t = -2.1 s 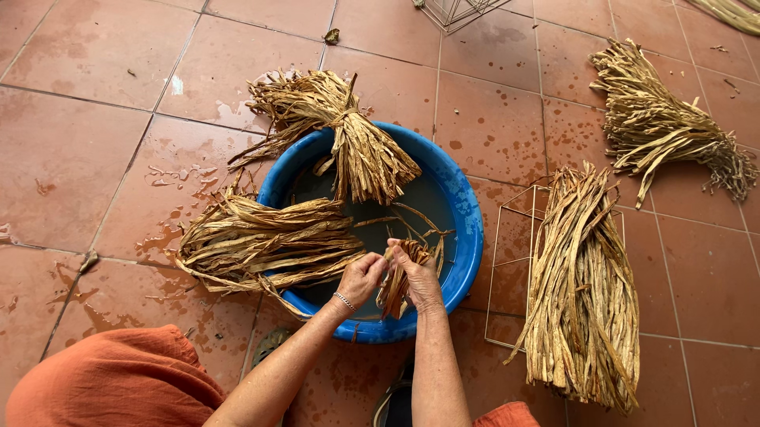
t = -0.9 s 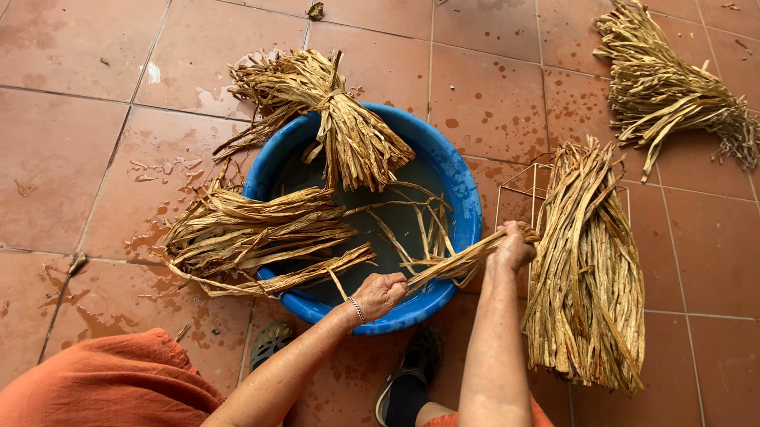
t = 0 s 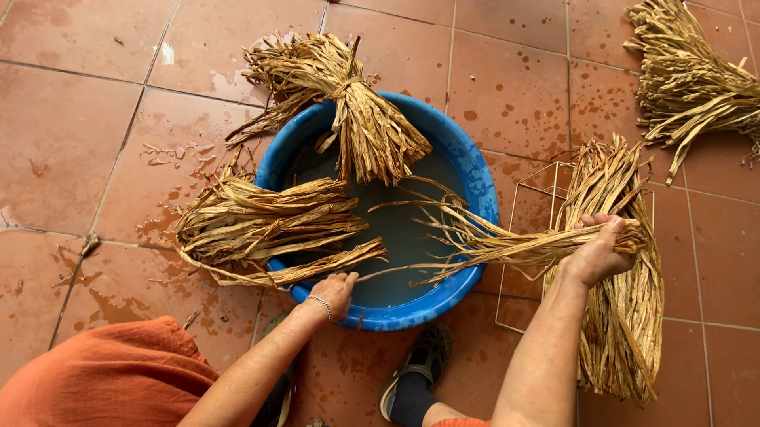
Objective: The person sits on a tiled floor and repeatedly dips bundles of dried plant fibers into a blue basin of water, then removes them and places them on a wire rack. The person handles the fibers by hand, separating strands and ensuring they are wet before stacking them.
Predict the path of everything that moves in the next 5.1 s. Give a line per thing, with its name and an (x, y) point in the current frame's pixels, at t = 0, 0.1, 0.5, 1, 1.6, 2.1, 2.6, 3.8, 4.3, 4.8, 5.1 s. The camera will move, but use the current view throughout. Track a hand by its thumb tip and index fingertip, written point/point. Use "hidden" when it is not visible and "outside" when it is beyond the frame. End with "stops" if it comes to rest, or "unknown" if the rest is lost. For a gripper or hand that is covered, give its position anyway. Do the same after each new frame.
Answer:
thick bunch of dried plant fibers: (528, 247) (523, 247) (454, 254) (409, 267) (400, 272) (445, 260) (472, 256) (543, 257) (541, 241) (424, 254) (421, 252)
left hand: (349, 292)/(355, 282) (345, 281)/(346, 279) (346, 251)/(345, 252) (368, 237)/(368, 236) (412, 230)/(407, 233) (410, 276)/(405, 280) (408, 285)/(402, 294) (356, 292)/(353, 278) (341, 242)/(347, 237) (375, 242)/(382, 238) (397, 246)/(401, 244)
right hand: (619, 221)/(613, 220) (613, 214)/(602, 214) (458, 219)/(465, 223) (407, 225)/(405, 225) (413, 221)/(410, 222) (482, 220)/(476, 223) (529, 215)/(526, 217) (645, 226)/(641, 230) (641, 209)/(640, 209) (434, 210)/(432, 208) (420, 218)/(420, 214)

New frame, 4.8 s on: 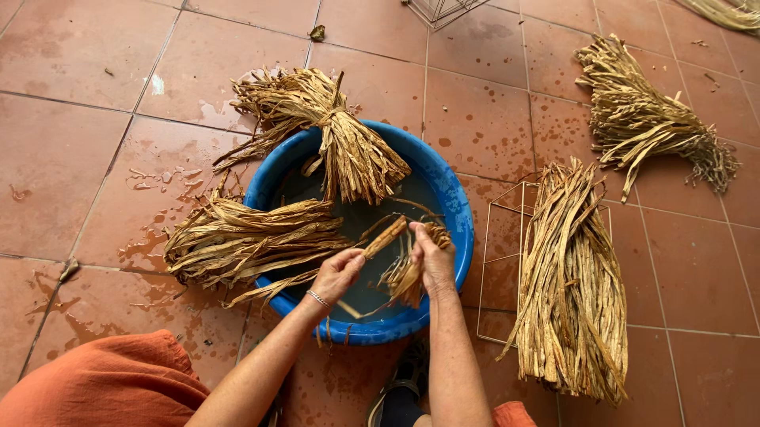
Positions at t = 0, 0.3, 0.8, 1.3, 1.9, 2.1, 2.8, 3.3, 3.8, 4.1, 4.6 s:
thick bunch of dried plant fibers: (407, 269) (405, 267) (411, 247) (408, 267) (440, 276) (453, 274) (468, 276) (416, 271) (385, 287) (402, 284) (424, 270)
left hand: (361, 260)/(368, 256) (382, 263)/(386, 261) (399, 249)/(397, 248) (401, 284)/(397, 287) (387, 309)/(388, 324) (379, 318)/(380, 333) (335, 314)/(332, 327) (354, 321)/(349, 296) (344, 322)/(341, 314) (357, 314)/(343, 301) (413, 254)/(410, 258)
right hand: (416, 228)/(414, 226) (403, 236)/(403, 232) (402, 237)/(402, 235) (420, 238)/(419, 241) (478, 237)/(483, 237) (500, 236)/(507, 232) (541, 249)/(550, 250) (438, 246)/(442, 246) (413, 264)/(419, 261) (422, 254)/(419, 252) (431, 236)/(430, 234)

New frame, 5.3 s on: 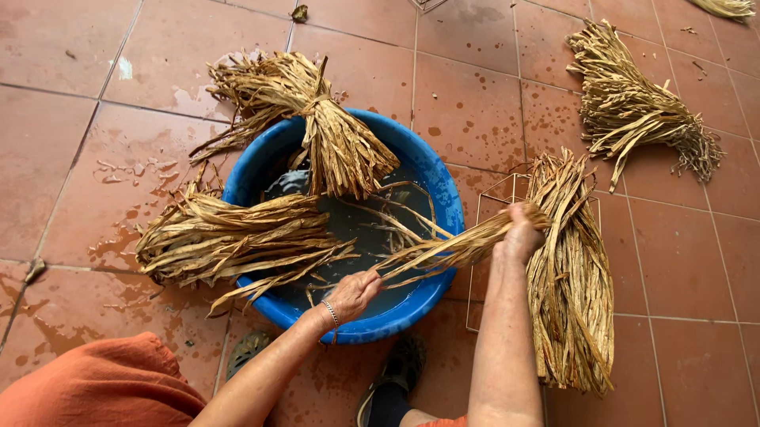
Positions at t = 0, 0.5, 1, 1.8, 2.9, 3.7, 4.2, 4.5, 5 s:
thick bunch of dried plant fibers: (457, 244) (510, 231) (475, 220) (434, 219) (456, 258) (562, 282) (546, 284) (538, 277) (560, 267)
left hand: (374, 284)/(370, 288) (348, 286)/(348, 286) (456, 278)/(448, 205) (374, 239)/(372, 241) (354, 278)/(348, 269) (423, 274)/(439, 254) (344, 292)/(351, 276) (328, 290)/(333, 276) (312, 260)/(310, 259)
right hand: (519, 208)/(522, 207) (606, 186)/(599, 180) (536, 165)/(518, 171) (586, 153)/(564, 189) (571, 215)/(555, 224) (632, 383)/(617, 366) (567, 379)/(572, 382) (546, 375)/(552, 375) (534, 308)/(536, 302)

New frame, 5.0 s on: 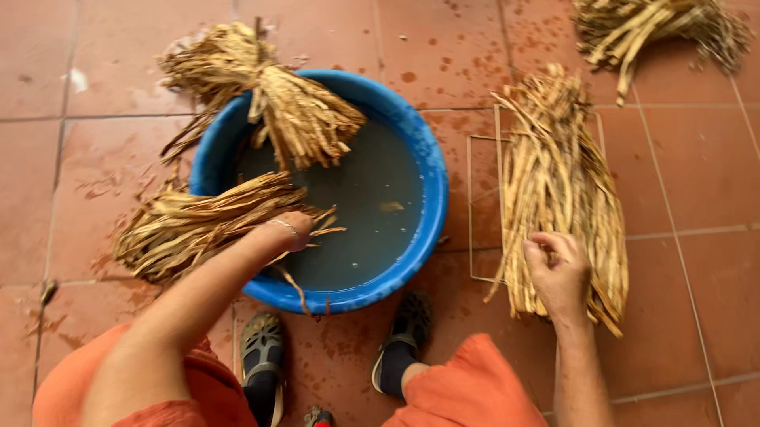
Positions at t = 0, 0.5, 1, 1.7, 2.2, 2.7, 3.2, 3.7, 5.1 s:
thin bunch of dried fiber strands: hidden (322, 222) (362, 235) (365, 229) (388, 223) (405, 226) (417, 226) (402, 249) (384, 246)
left hand: (305, 236)/(304, 235) (321, 228)/(319, 225) (352, 253)/(355, 254) (364, 227)/(371, 227) (386, 228)/(390, 241) (379, 251)/(379, 263) (357, 271)/(359, 282) (314, 284)/(316, 271) (364, 261)/(368, 269)
right hand: (530, 245)/(532, 239) (364, 223)/(366, 225) (378, 217)/(366, 216) (372, 216)/(361, 217) (403, 200)/(394, 206) (448, 166)/(443, 166) (503, 155)/(496, 148) (446, 168)/(440, 171) (420, 196)/(410, 201)

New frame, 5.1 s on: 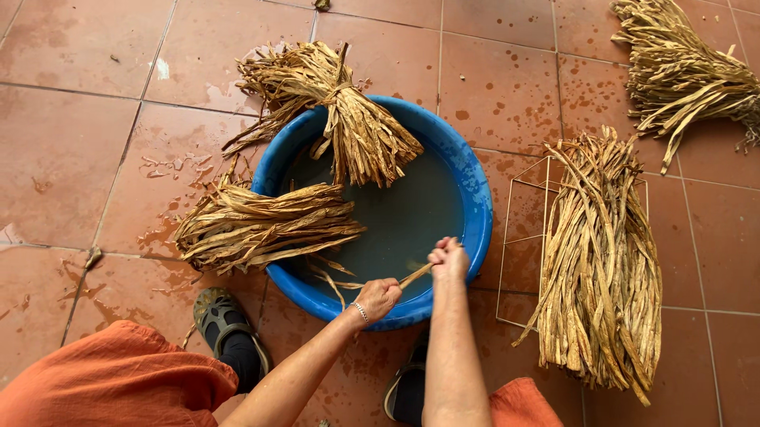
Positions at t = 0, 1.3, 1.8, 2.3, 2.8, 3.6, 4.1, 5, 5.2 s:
thin bunch of dried fiber strands: (416, 275) (417, 272) (409, 242) (412, 248) (425, 271) (454, 265) (426, 254) (403, 244) (406, 247)
left hand: (397, 287)/(398, 296) (342, 260)/(344, 248) (404, 246)/(402, 247) (418, 247)/(415, 260) (420, 281)/(420, 285) (405, 304)/(408, 322) (381, 259)/(390, 248) (396, 245)/(396, 249) (405, 252)/(408, 264)
right hand: (456, 232)/(446, 236) (414, 231)/(416, 232) (414, 229)/(411, 228) (423, 229)/(414, 234) (453, 227)/(446, 231) (526, 208)/(521, 204) (474, 213)/(468, 211) (398, 239)/(393, 251) (402, 237)/(400, 241)

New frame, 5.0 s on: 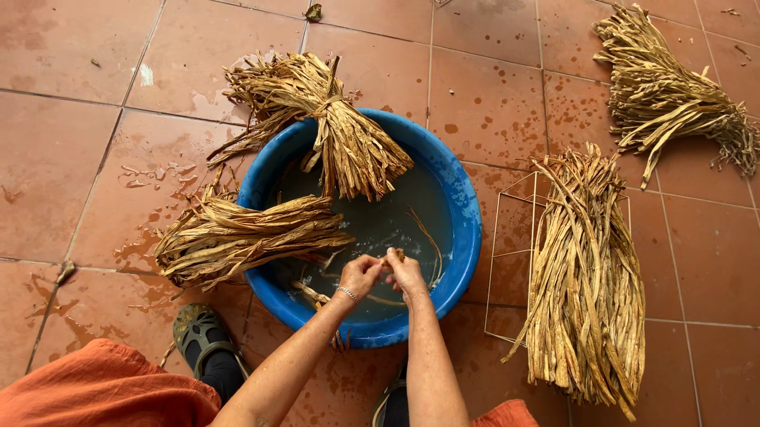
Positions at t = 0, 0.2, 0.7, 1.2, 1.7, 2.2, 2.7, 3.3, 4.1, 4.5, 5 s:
thin bunch of dried fiber strands: (392, 257) (394, 261) (404, 274) (411, 273) (400, 288) (402, 270) (390, 256) (362, 255) (386, 261) (379, 252) (383, 247)
left hand: (385, 259)/(384, 263) (393, 266)/(396, 278) (397, 284)/(400, 296) (394, 290)/(396, 304) (361, 318)/(364, 333) (344, 294)/(340, 287) (334, 312)/(321, 303) (322, 234)/(330, 235) (359, 270)/(367, 266) (370, 278)/(365, 262) (377, 250)/(380, 262)
right hand: (386, 252)/(381, 264) (391, 250)/(388, 254) (417, 246)/(414, 252) (434, 237)/(432, 240) (440, 238)/(439, 241) (463, 223)/(461, 226) (409, 252)/(414, 254) (371, 249)/(364, 252) (380, 240)/(376, 233) (379, 241)/(375, 238) (384, 239)/(369, 239)

